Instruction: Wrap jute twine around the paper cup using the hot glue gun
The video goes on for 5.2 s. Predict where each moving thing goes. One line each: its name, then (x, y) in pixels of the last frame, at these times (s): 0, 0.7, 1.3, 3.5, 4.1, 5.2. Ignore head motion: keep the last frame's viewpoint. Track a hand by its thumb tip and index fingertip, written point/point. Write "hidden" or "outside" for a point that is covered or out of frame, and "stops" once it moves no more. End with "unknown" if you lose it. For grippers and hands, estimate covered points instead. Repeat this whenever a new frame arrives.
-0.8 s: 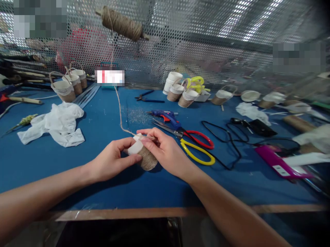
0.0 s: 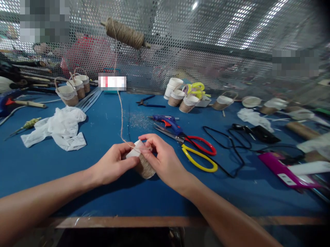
twine-wrapped paper cup: (142, 161) (147, 151) (144, 151) (141, 147) stops
blue hot glue gun: (170, 123) (170, 123) (171, 114) hidden (184, 149) (183, 152)
left hand: (142, 161)/(141, 158) (140, 156)/(142, 158) (138, 156)/(141, 155) (137, 150)/(141, 150) (136, 152)/(139, 151) (136, 151)/(142, 145)
right hand: (143, 148)/(146, 151) (168, 122)/(169, 118) (169, 120)/(170, 117) unknown

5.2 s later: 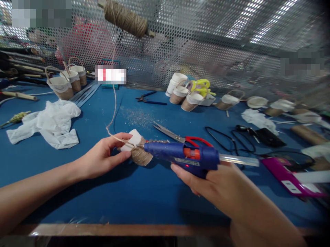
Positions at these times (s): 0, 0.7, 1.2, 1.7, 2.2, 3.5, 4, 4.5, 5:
blue hot glue gun: (185, 156) (183, 144) (184, 144) (186, 145) (186, 151) (182, 142) (184, 146) (180, 155) (181, 142)
right hand: (177, 163)/(193, 188) (172, 152)/(189, 173) (172, 154)/(192, 174) (172, 154)/(189, 172) (175, 162)/(197, 184) (171, 152)/(181, 165) (172, 154)/(188, 172) (170, 166)/(191, 186) (170, 152)/(183, 166)

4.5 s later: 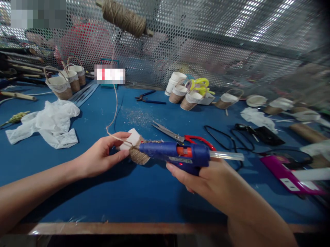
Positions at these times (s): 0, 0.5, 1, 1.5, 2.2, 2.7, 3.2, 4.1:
twine-wrapped paper cup: (136, 147) (137, 147) (137, 148) (137, 147) (140, 152) (145, 161) (147, 167) (153, 153)
blue hot glue gun: (178, 154) (179, 140) (181, 120) (171, 117) (173, 122) stops
strand of jute twine: (111, 123) (111, 122) (112, 121) (110, 120) (120, 124) (129, 120) (135, 116) (131, 112)
left hand: (130, 151)/(137, 144) (130, 150)/(135, 149) (131, 150)/(133, 153) (129, 150)/(133, 152) (134, 154)/(140, 144) (135, 162)/(143, 152) (134, 167)/(145, 159) (132, 163)/(137, 139)
right hand: (168, 165)/(189, 184) (169, 150)/(182, 164) (171, 128)/(178, 136) (169, 117)/(171, 115) (140, 133)/(144, 136) (149, 137)/(155, 143) (150, 141)/(154, 146) (151, 129)/(151, 137)

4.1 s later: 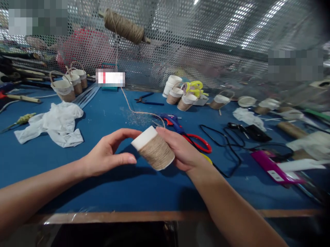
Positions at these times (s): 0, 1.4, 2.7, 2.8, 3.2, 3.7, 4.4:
twine-wrapped paper cup: (154, 149) (144, 152) (143, 156) (143, 157) (140, 157) (141, 159) (140, 151)
strand of jute twine: (134, 113) (130, 123) (127, 121) (127, 121) (124, 121) (118, 123) (119, 120)
left hand: (136, 157)/(140, 136) (125, 130)/(122, 136) (142, 161)/(138, 158) (143, 161)/(139, 157) (139, 153)/(134, 157) (140, 154)/(137, 158) (137, 149)/(138, 152)
right hand: (152, 128)/(152, 135) (147, 136)/(148, 140) (143, 139)/(149, 145) (142, 139)/(146, 144) (140, 140)/(141, 142) (137, 139)/(139, 143) (170, 119)/(171, 117)

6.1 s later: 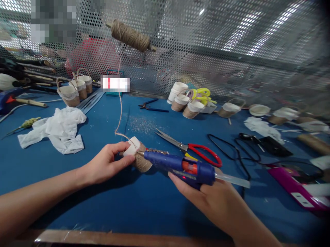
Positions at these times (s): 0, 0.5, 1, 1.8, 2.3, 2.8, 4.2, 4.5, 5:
blue hot glue gun: (182, 168) (184, 166) (183, 165) (185, 164) hidden hidden (186, 166) (186, 156) (186, 156)
left hand: (136, 156)/(140, 157) (136, 156)/(140, 156) (135, 156)/(141, 155) (136, 157)/(140, 158) (135, 159)/(137, 162) (135, 159)/(135, 165) (134, 161)/(135, 165) (134, 162)/(135, 166) (133, 162)/(134, 167)
right hand: (180, 179)/(166, 178) (178, 177)/(165, 175) (178, 175)/(165, 175) (174, 173)/(170, 180) unknown

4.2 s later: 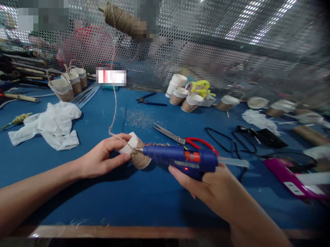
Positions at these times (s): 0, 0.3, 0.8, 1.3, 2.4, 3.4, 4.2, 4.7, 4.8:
blue hot glue gun: (184, 159) (183, 149) (183, 149) (182, 147) (183, 158) (183, 148) (184, 150) (187, 135) (185, 131)
right hand: (172, 168)/(193, 193) (172, 159)/(190, 182) (170, 158)/(191, 181) (169, 157)/(191, 180) (171, 169)/(188, 192) (169, 158)/(191, 181) (170, 160)/(194, 178) (176, 145)/(172, 149) (176, 140)/(176, 143)

